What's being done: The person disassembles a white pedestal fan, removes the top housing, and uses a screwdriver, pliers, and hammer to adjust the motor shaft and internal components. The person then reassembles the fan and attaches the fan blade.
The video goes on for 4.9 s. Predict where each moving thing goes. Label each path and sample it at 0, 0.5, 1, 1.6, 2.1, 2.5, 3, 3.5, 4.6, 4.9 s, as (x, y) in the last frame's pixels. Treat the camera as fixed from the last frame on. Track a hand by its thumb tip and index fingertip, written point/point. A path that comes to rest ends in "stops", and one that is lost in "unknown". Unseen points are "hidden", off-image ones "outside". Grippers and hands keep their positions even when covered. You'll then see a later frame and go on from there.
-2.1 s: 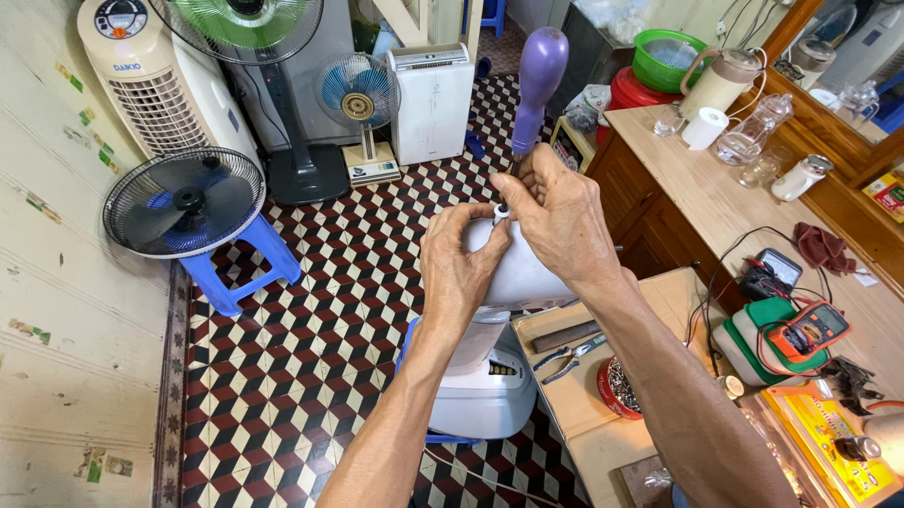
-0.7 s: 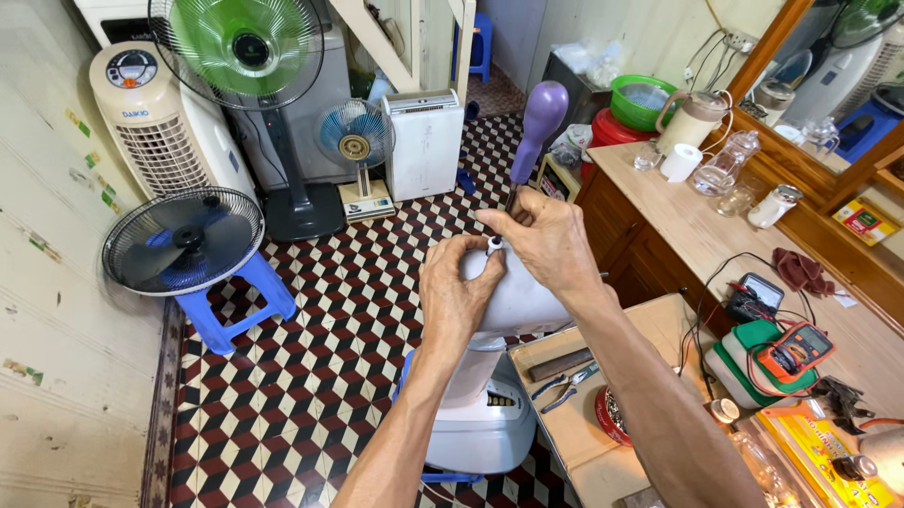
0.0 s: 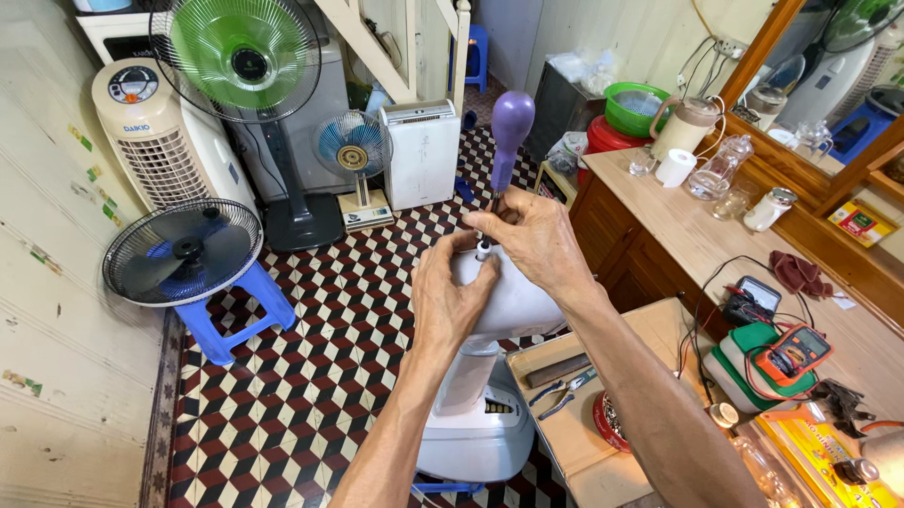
purple-handled screwdriver: (504, 159) (494, 177) (503, 169) (504, 175) (502, 171) (507, 175) (498, 172) (494, 173) (507, 183) (512, 176)
right hand: (476, 218)/(485, 219) (501, 149)/(508, 80) (484, 136)/(514, 99) (472, 137)/(503, 108) (487, 138)/(508, 103) (486, 139)/(500, 106) (484, 133)/(485, 99) (470, 141)/(489, 115) (481, 135)/(518, 127) (491, 140)/(509, 114)

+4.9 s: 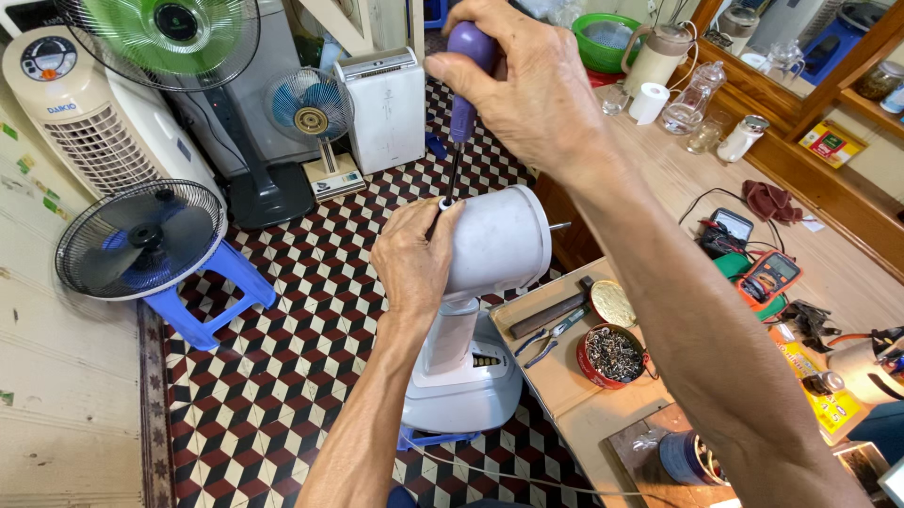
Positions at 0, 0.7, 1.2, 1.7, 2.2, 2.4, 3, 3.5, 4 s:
purple-handled screwdriver: (463, 113) (457, 120) (445, 124) (460, 115) (459, 121) (458, 125) (641, 107) (654, 310) (584, 314)
white pedestal fan: (483, 254) (486, 256) (487, 256) (488, 255) (488, 257) (487, 255) (468, 256) (436, 246) (426, 238)
left hand: (455, 210)/(442, 201) (456, 211)/(441, 205) (457, 212)/(442, 206) (458, 212)/(443, 205) (460, 213)/(443, 209) (459, 212)/(441, 206) (459, 212)/(441, 200) (423, 200)/(416, 199) (393, 238)/(363, 213)
right hand: (433, 70)/(454, 38) (419, 73)/(440, 46) (438, 92)/(420, 48) (427, 74)/(473, 48) (422, 81)/(450, 44) (421, 79)/(474, 60) (688, 34)/(689, 32) (693, 265)/(684, 262) (572, 267)/(563, 257)

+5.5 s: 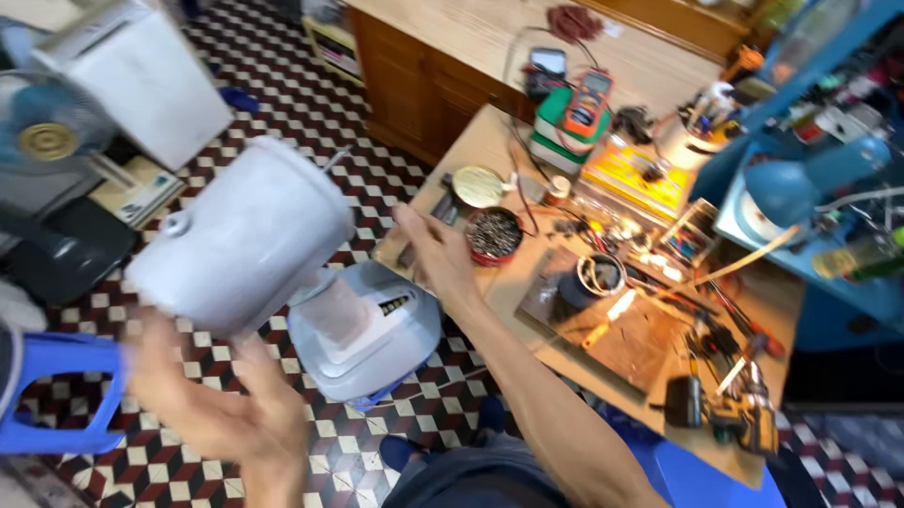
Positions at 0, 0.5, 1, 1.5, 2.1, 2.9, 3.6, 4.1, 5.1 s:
purple-handled screwdriver: hidden (536, 333) (630, 353) (630, 312) stops
white pedestal fan: (247, 247) (247, 247) (247, 247) (247, 247) (247, 247) (247, 247) (211, 220) (209, 228) (214, 249)
small white cloth: (508, 181) (508, 181) (508, 181) (508, 181) (540, 179) (384, 174) (264, 151) (220, 191) (181, 215)
left hand: (266, 332)/(195, 322) (536, 318)/(548, 324) (611, 258)/(608, 252) (521, 203)/(516, 196) (533, 182)/(535, 186) (292, 289)/(211, 298) (277, 262)/(153, 220) (276, 267)/(151, 225) (231, 312)/(136, 240)
right hand: (407, 214)/(398, 220) (551, 343)/(554, 322) (641, 341)/(646, 340) (669, 244)/(672, 241) (646, 229)/(643, 226) (395, 182)/(389, 164) (258, 183)/(244, 163) (225, 208)/(221, 193) (162, 175)/(174, 179)

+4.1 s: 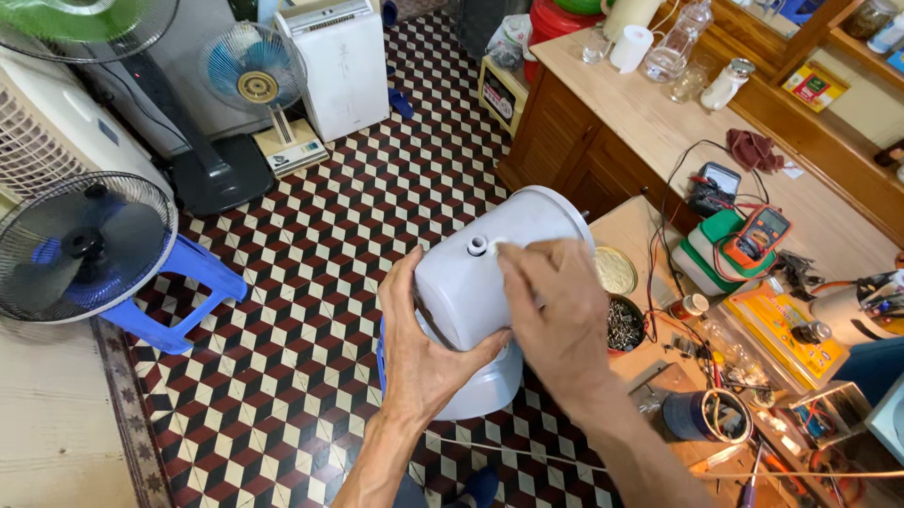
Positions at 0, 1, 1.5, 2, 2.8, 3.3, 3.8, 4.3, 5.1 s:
white pedestal fan: (480, 282) (481, 312) (483, 284) (485, 261) (485, 261) (485, 261) (485, 261) (485, 261) (430, 297)
small white cloth: (499, 246) (484, 275) (478, 288) (593, 468) (574, 449) (590, 435) (589, 407) (583, 371) hidden
left hand: (503, 338)/(410, 249) (434, 363)/(372, 249) (428, 354)/(367, 242) (420, 352)/(415, 327) (487, 365)/(480, 328) (479, 371)/(474, 338) (513, 379)/(495, 347) (460, 412)/(458, 406) (417, 297)/(383, 275)
right hand: (506, 269)/(508, 252) (424, 196)/(432, 204) (441, 278)/(446, 272) (603, 464)/(597, 457) (586, 440)/(578, 428) (602, 422)/(593, 416) (597, 396)/(587, 389) (592, 375)/(585, 365) (587, 391)/(594, 366)

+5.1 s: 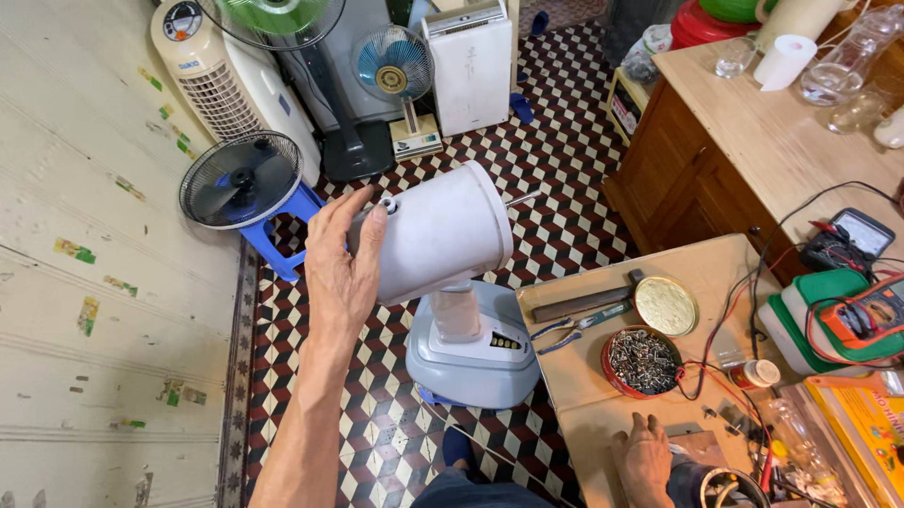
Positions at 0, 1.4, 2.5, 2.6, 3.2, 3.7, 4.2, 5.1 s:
white pedestal fan: (431, 243) (444, 234) (431, 227) (431, 227) (431, 234) (434, 238) (435, 238) (408, 295)
left hand: (380, 213)/(365, 191) (420, 188)/(413, 174) (391, 320)/(382, 299) (406, 334)/(397, 314) (387, 376)/(390, 375) (403, 375)/(411, 375) (405, 375)/(412, 374) (494, 393)/(498, 376)
right hand: (619, 430)/(638, 408) (457, 332)/(452, 311) (576, 283)/(564, 283) (580, 246)/(569, 244) (546, 242)/(543, 233) (549, 242)/(547, 237) (538, 248)/(535, 238) (578, 408)/(563, 411)

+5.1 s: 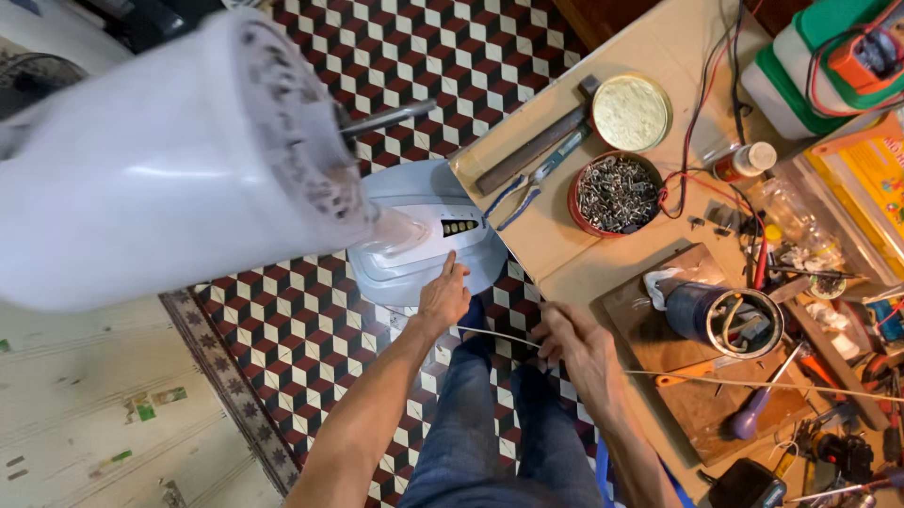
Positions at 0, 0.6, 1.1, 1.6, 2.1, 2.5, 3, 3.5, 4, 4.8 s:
wooden-handled hammer: (826, 353) (826, 353) (826, 353) (826, 353) (826, 353) (826, 353) (826, 353) (826, 353) (828, 365) (837, 419)
small dark metal part: hidden hidden hidden hidden hidden (838, 258) (863, 370) (855, 343) (821, 315) (808, 294)
left hand: (466, 289)/(464, 270) (479, 253)/(478, 235) (590, 309)/(581, 303) (774, 286)/(784, 281) (777, 285)/(775, 278) (834, 266)/(828, 254) (865, 373)/(859, 360) (864, 352)/(852, 332) (826, 309)/(810, 306) (813, 294)/(800, 289)
right hand: (556, 309)/(542, 310) (565, 337)/(552, 333) (711, 406)/(690, 388) (806, 458)/(781, 444) (838, 443)/(814, 433) (853, 473)/(833, 466) (849, 455)/(828, 445) (846, 439)/(823, 428) (898, 438)/outside (867, 463)/(887, 464)

